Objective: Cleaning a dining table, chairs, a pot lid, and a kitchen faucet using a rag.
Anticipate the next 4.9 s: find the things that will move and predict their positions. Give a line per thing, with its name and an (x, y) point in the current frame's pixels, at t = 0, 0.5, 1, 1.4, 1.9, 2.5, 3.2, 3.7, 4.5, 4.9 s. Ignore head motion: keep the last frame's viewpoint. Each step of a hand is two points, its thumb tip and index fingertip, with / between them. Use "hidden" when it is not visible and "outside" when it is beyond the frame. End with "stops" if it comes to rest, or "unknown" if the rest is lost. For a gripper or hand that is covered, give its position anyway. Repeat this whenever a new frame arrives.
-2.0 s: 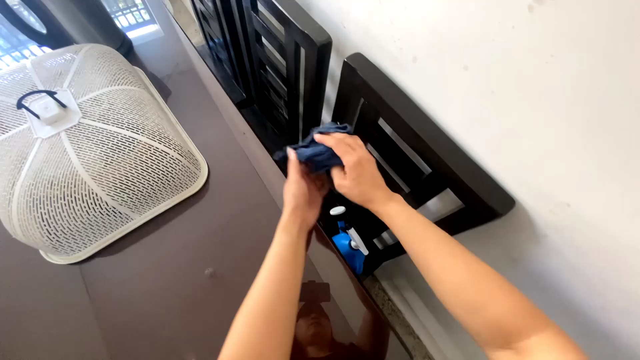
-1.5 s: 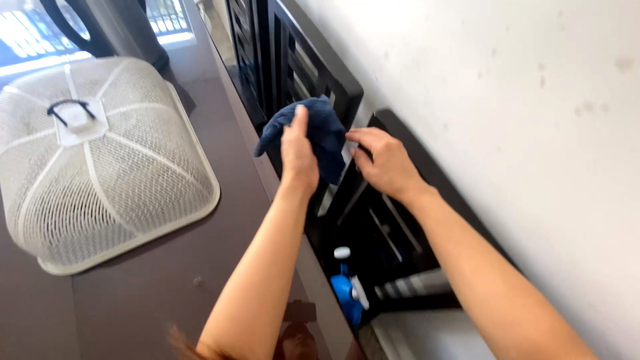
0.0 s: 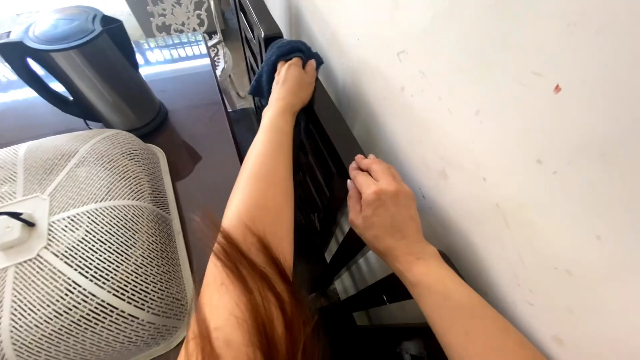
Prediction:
dark blue rag: (286, 64) (333, 190) (297, 137) (311, 189) (313, 196) (295, 165) (339, 239) (344, 257) outside (231, 283)
left hand: (312, 60)/(302, 63) (340, 196)/(340, 192) (321, 142)/(318, 144) (329, 201)/(326, 208) (324, 212)/(322, 209) (308, 173)/(310, 173) (343, 244)/(343, 246) (346, 268)/(346, 267) outside (240, 335)/(228, 308)
right hand: (352, 181)/(352, 167) (372, 183)/(373, 177) (367, 180)/(368, 173) (330, 215)/(322, 203) (318, 247)/(315, 234) (337, 265)/(351, 246) (353, 254)/(351, 240) (369, 288)/(370, 262) (264, 345)/(305, 295) (238, 318)/(236, 280)

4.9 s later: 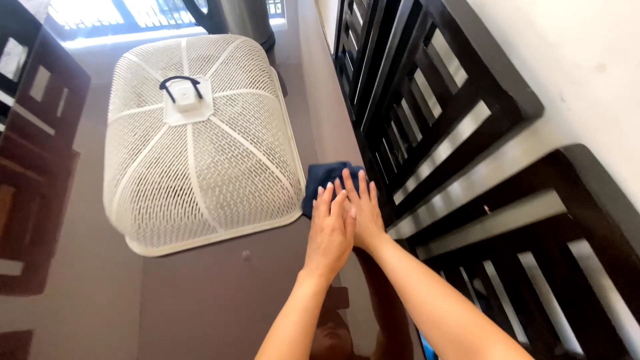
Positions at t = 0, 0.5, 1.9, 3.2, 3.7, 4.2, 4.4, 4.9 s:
dark blue rag: (331, 184) (313, 121) (337, 288) (335, 325) outside outside outside outside
left hand: (353, 213)/(342, 191) (345, 197)/(320, 174) (328, 327)/(328, 309) outside outside outside outside outside
right hand: (334, 214)/(336, 182) (315, 131)/(318, 108) (334, 335)/(327, 297) (306, 331)/(333, 303) outside outside outside outside

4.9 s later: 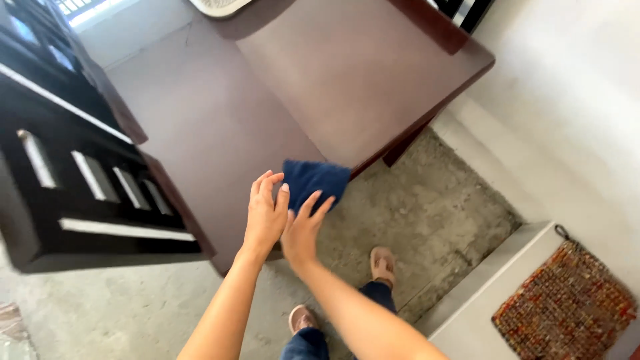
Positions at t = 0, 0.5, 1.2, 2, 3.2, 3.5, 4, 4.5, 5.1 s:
dark blue rag: (314, 186) (345, 161) (307, 199) (264, 251) (279, 253) (275, 251) (275, 258) (266, 249) (276, 251)
left hand: (284, 187)/(281, 176) (211, 233)/(211, 218) (220, 251)/(218, 238) (200, 272)/(207, 260) (232, 268)/(236, 255) (233, 266)/(237, 253) (228, 270)/(234, 257) (227, 269)/(233, 255) (223, 278)/(230, 266)
right hand: (289, 211)/(320, 192) (326, 172)/(370, 163) (300, 205)/(310, 194) (254, 237)/(263, 227) (274, 255)/(280, 245) (279, 247)/(283, 229) (288, 244)/(290, 232) (259, 257)/(262, 250) (275, 260)/(266, 247)

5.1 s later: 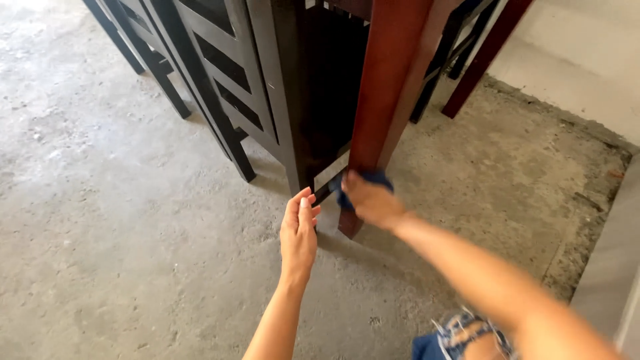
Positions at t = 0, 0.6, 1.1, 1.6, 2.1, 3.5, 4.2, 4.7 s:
dark blue rag: (362, 186) (362, 145) (368, 97) (421, 58) (387, 145) (395, 155) (416, 92) (452, 89)
left hand: (305, 201)/(309, 189) (328, 196)/(332, 187) (349, 167)/(351, 157) (348, 162)/(348, 148) (359, 157)/(359, 143) (341, 164)/(345, 155) (345, 154)/(345, 143) (391, 130)/(399, 124)
right hand: (361, 202)/(346, 183) (370, 162)/(349, 143) (383, 140)/(360, 110) (409, 63)/(407, 45) (386, 131)/(372, 129) (364, 164)/(375, 153) (391, 101)/(398, 91) (478, 67)/(447, 64)

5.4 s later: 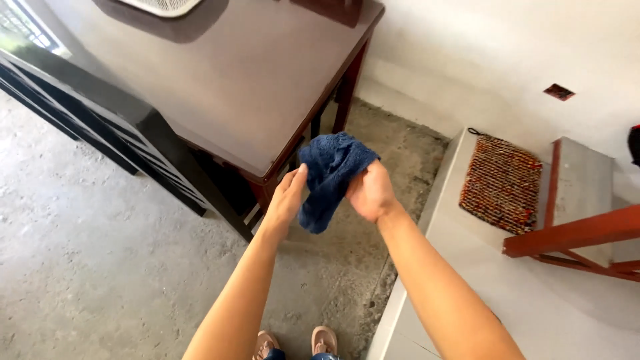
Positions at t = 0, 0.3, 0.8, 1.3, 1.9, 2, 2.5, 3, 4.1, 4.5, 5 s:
dark blue rag: (331, 174) (364, 178) (381, 152) (392, 76) (413, 34) (414, 26) (436, 19) (398, 62) (370, 61) (366, 82) (378, 63)
left hand: (302, 168)/(305, 170) (339, 168)/(346, 168) (367, 115)/(368, 120) (388, 42)/(386, 54) (399, 13)/(390, 11) (402, 8)/(390, 12) (446, 6)/outside (390, 55)/(389, 56) (357, 78)/(356, 76) (358, 84)/(357, 82) (355, 87)/(355, 85)
right hand: (357, 146)/(332, 145) (404, 136)/(375, 149) (418, 125)/(399, 128) (407, 72)/(405, 68) (439, 32)/(435, 27) (442, 21)/(439, 15) (440, 20)/(418, 36) (413, 50)/(396, 52) (377, 45)/(366, 45) (375, 73)/(366, 71) (366, 74)/(368, 67)

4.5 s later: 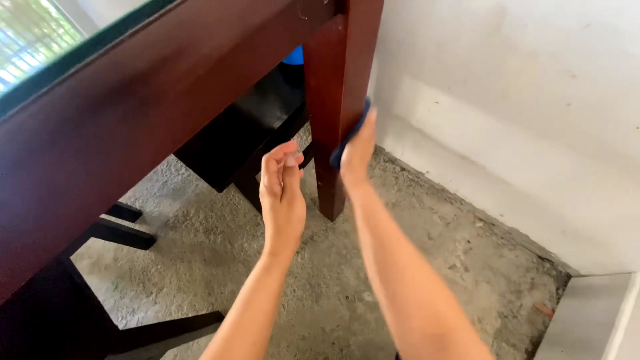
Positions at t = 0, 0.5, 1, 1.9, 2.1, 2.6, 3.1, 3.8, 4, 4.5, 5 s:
dark blue rag: (350, 133) (362, 95) (309, 170) (324, 154) (334, 183) (361, 26) (363, 148) outside hidden hidden hidden
left hand: (291, 159)/(296, 148) (281, 165)/(287, 154) (239, 187)/(244, 174) (275, 167)/(277, 155) (288, 170)/(291, 160) (310, 151)/(318, 140) (334, 149)/(337, 140) outside unknown
right hand: (374, 111)/(356, 101) (320, 127)/(325, 106) (308, 186)/(293, 175) (302, 162)/(305, 149) (332, 179)/(330, 182) outside (361, 136)/(350, 141) unknown

